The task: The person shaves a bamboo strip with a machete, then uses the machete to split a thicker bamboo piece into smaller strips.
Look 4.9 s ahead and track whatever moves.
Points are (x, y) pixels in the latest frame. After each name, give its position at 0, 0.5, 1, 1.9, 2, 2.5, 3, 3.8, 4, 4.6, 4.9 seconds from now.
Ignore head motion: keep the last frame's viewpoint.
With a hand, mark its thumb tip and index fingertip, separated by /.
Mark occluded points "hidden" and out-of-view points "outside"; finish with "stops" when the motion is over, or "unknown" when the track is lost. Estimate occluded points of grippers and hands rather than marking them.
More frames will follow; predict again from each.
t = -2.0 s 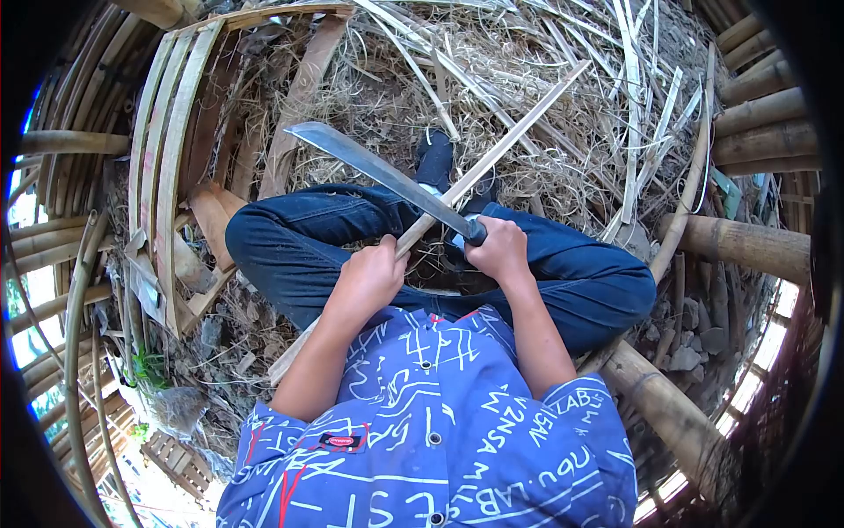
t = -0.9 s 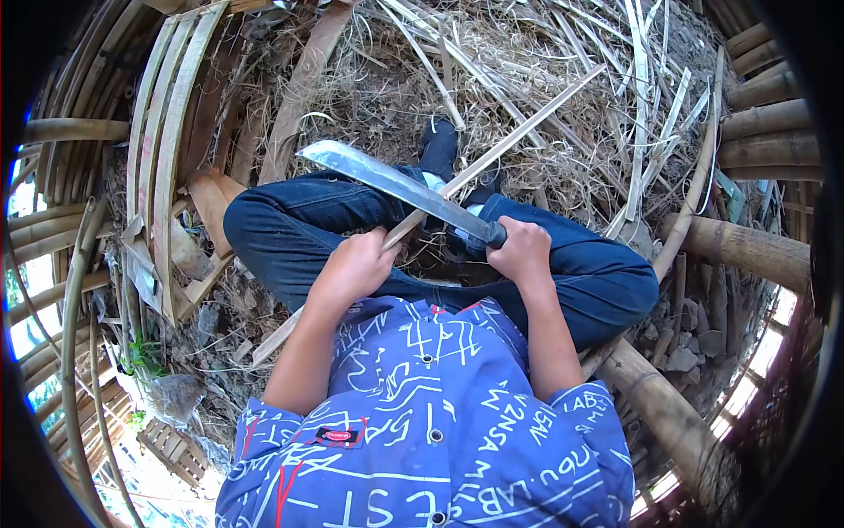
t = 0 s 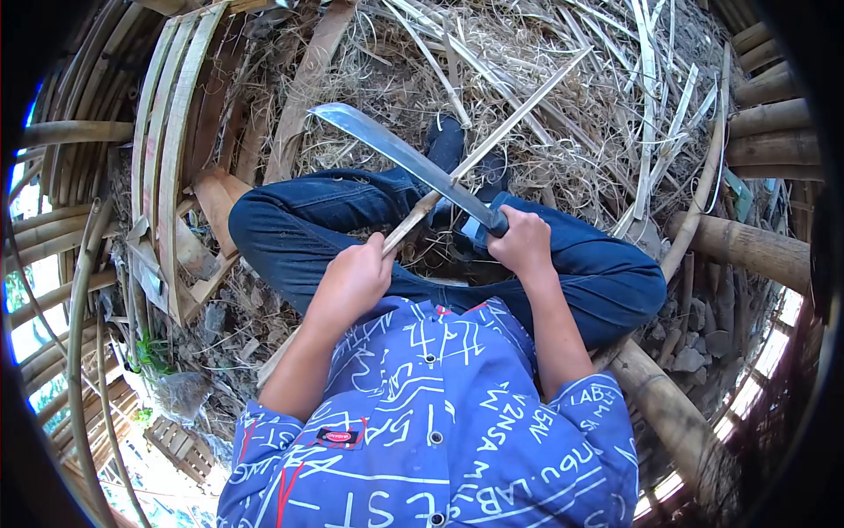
steel machete with dark handle: (419, 165) (537, 122) (402, 152) (464, 117) (486, 115) (381, 153) (384, 151) (390, 176) (474, 109) (502, 104) (461, 121)
long flat bamboo strip: (442, 187) (384, 193) (426, 184) (405, 192) (411, 196) (423, 183) (422, 179) (415, 192) (417, 196) (401, 238) (388, 229)
left hand: (392, 246)/(377, 250) (332, 262)/(318, 269) (376, 249)/(359, 256) (363, 254)/(346, 262) (367, 258)/(350, 266) (373, 248)/(353, 253) (375, 243)/(357, 250) (361, 260)/(345, 265) (358, 271)/(343, 278) (335, 319)/(323, 322) (324, 313)/(316, 316)
right hand: (492, 224)/(499, 215) (564, 180)/(569, 182) (472, 224)/(475, 215) (513, 187)/(515, 178) (534, 177)/(535, 171) (472, 201)/(472, 189) (471, 206)/(471, 193) (475, 203)/(478, 189) (522, 167)/(529, 161) (548, 164)/(553, 156) (539, 165)/(546, 160)

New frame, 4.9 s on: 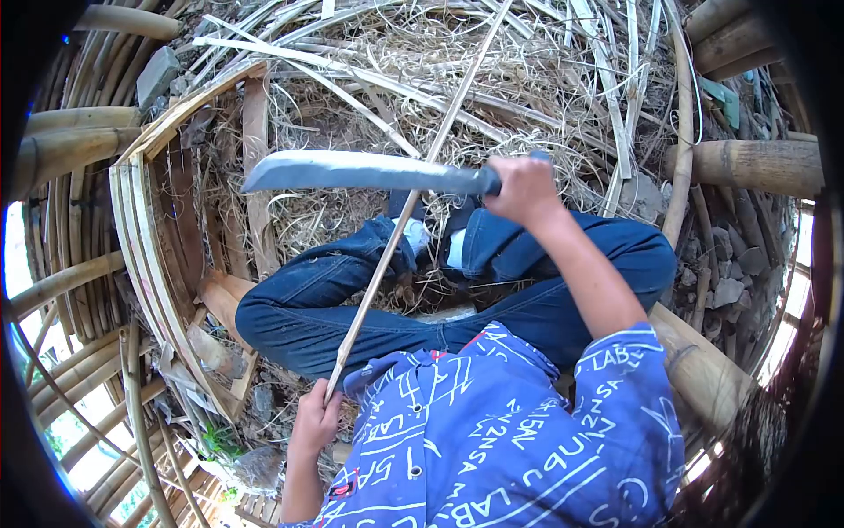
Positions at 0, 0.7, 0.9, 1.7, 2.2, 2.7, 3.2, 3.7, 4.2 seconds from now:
steel machete with dark handle: (393, 172) (512, 60) (579, 43) (313, 273) (365, 211) (371, 188) (457, 100) (468, 74) (490, 67)
long flat bamboo strip: (369, 297) (395, 281) (354, 257) (371, 250) (377, 259) (375, 263) (373, 303) (376, 279) (376, 255)
left hand: (338, 391)/(332, 394) (312, 426)/(303, 429) (293, 430)/(285, 436) (354, 339)/(335, 345) (361, 347)/(342, 354) (356, 348)/(338, 357) (320, 420)/(308, 416) (301, 417)/(292, 418) (304, 412)/(295, 415)
right hand: (490, 182)/(495, 174) (585, 112)/(590, 106) (609, 108)/(615, 105) (411, 290)/(409, 274) (452, 232)/(455, 219) (455, 217)/(457, 204) (522, 148)/(524, 138) (533, 137)/(537, 128) (561, 122)/(567, 119)

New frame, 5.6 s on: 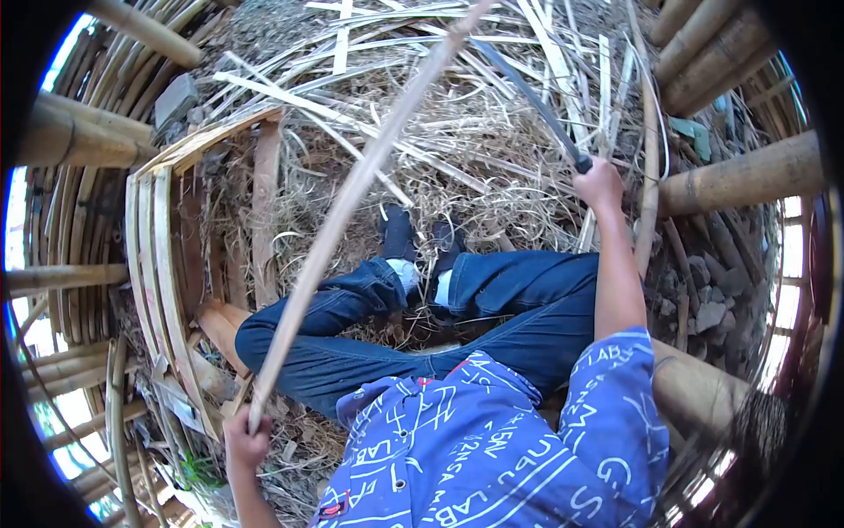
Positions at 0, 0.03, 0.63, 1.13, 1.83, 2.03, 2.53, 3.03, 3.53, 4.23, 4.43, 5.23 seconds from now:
steel machete with dark handle: (538, 106) (535, 102) (381, 208) (332, 307) (395, 220) (354, 251) (386, 204) (429, 169) (451, 159) (429, 148) (428, 145) (513, 89)
long flat bamboo strip: (328, 239) (312, 226) (372, 270) (379, 291) (361, 291) (377, 286) (377, 289) (391, 304) (388, 303) (372, 278) (371, 278) (389, 278)
left hand: (266, 414)/(257, 420) (265, 406)/(256, 414) (350, 337)/(331, 345) (370, 344)/(348, 354) (347, 356)/(328, 370) (361, 347)/(341, 361) (356, 364)/(336, 377) (350, 393)/(328, 401) (344, 407)/(323, 416) (319, 412)/(299, 421) (314, 420)/(293, 432) (300, 438)/(280, 443)
right hand: (579, 167)/(584, 165) (578, 170)/(582, 167) (438, 287)/(441, 285) (417, 323)/(414, 309) (460, 256)/(463, 245) (437, 279)/(437, 267) (458, 237)/(459, 230) (486, 224)/(492, 212) (515, 207)/(517, 201) (508, 199)/(510, 189) (519, 186)/(523, 178) (569, 156)/(569, 152)

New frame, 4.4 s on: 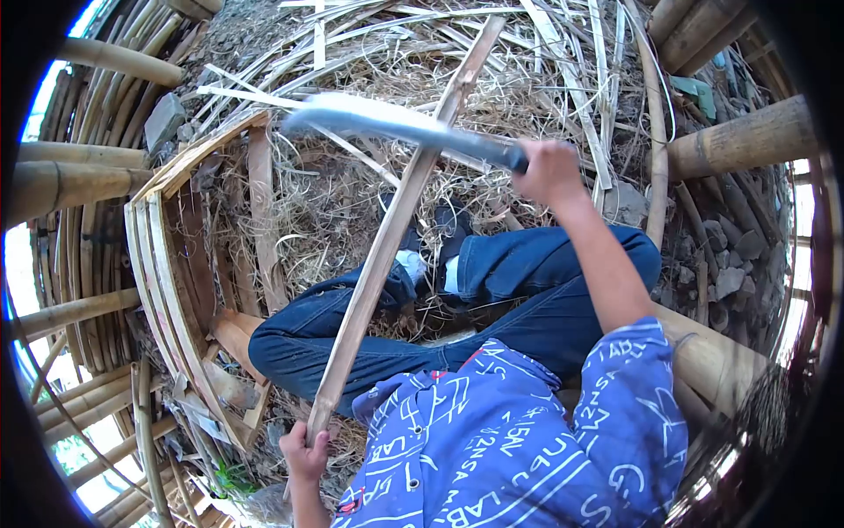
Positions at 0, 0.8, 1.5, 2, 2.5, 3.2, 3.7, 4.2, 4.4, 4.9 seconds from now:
steel machete with dark handle: (415, 129) (500, 59) (492, 119) (362, 276) (365, 296) (449, 177) (378, 280) (396, 234) (392, 250) (416, 183)
long flat bamboo strip: (373, 275) (393, 271) (333, 264) (396, 283) (402, 289) (409, 306) (406, 299) (408, 297) (405, 297) (400, 301)
left hand: (329, 425)/(310, 438) (319, 442)/(299, 448) (328, 382)/(316, 388) (390, 369)/(382, 370) (403, 372)/(382, 375) (404, 384)/(386, 388) (401, 381)/(382, 383) (401, 385)/(385, 386) (399, 385)/(383, 387) (386, 394)/(373, 398)
right hand: (517, 162)/(521, 153) (568, 125)/(569, 120) (496, 209)/(498, 212) (433, 317)/(435, 308) (445, 303)/(446, 291) (519, 207)/(523, 202) (459, 277)/(462, 266) (478, 252)/(475, 242) (474, 253)/(476, 240) (490, 204)/(490, 196)

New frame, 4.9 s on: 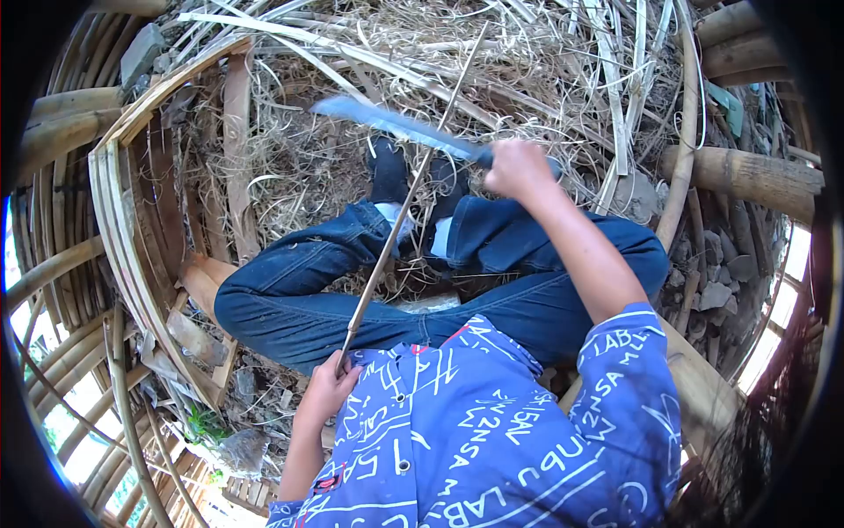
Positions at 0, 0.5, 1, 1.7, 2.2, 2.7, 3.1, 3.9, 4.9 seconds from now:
steel machete with dark handle: (415, 131) (430, 109) (439, 109) (466, 113) (468, 116) (337, 234) (348, 236) (355, 218) (405, 120)
long flat bamboo strip: (381, 263) (379, 245) (394, 266) (406, 261) (392, 257) (378, 233) (371, 227) (365, 246) (369, 245)
left hand: (359, 366)/(345, 369) (347, 379)/(336, 377) (343, 407)/(340, 401) (335, 404)/(329, 399) (334, 401)/(326, 398) (345, 337)/(330, 334) (354, 303)/(331, 307) (347, 304)/(335, 313) (350, 314)/(338, 326)
right hand: (498, 169)/(498, 158) (502, 140)/(505, 130) (517, 144)/(519, 131) (566, 158)/(567, 144) (556, 176)/(558, 164) (425, 281)/(425, 266) (426, 284)/(431, 269) (443, 235)/(445, 223) (476, 166)/(482, 157)

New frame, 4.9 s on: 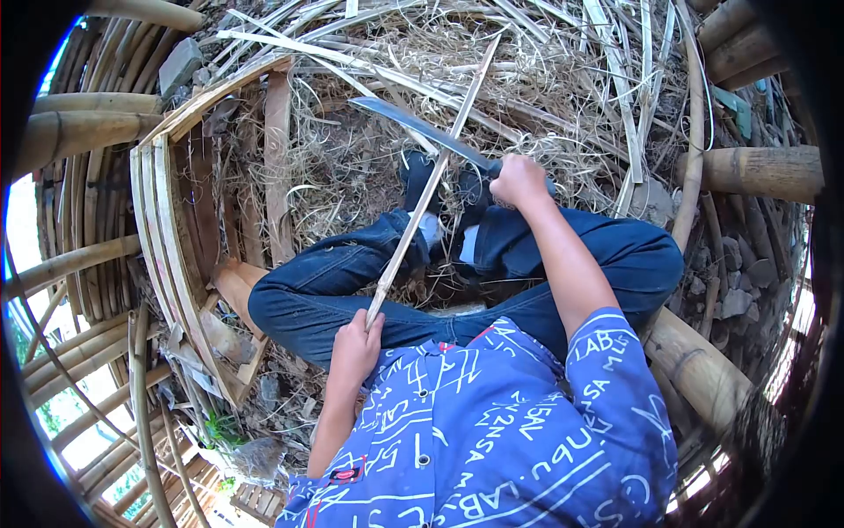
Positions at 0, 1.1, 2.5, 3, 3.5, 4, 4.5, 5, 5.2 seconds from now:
steel machete with dark handle: (435, 135) (434, 133) (456, 133) (458, 133) (398, 176) (462, 91) (552, 146) (559, 150) (588, 107)
long flat bamboo strip: (402, 247) (401, 239) (408, 285) (408, 281) (399, 259) (423, 274) (495, 290) (527, 272) (524, 270)
left hand: (382, 310)/(370, 322) (366, 333)/(360, 340) (365, 384)/(361, 372) (364, 376)/(356, 366) (355, 380)/(345, 379) (361, 395)/(348, 389) (390, 397)/(371, 386) (370, 401)/(368, 392) (372, 401)/(363, 395)
right hand: (500, 176)/(506, 169) (504, 164)/(507, 155) (543, 188)/(547, 177) (538, 182)/(539, 170) (496, 211)/(506, 200) (586, 191)/(595, 174) (644, 259)/(656, 249) (644, 262)/(652, 261) (662, 230)/(668, 232)

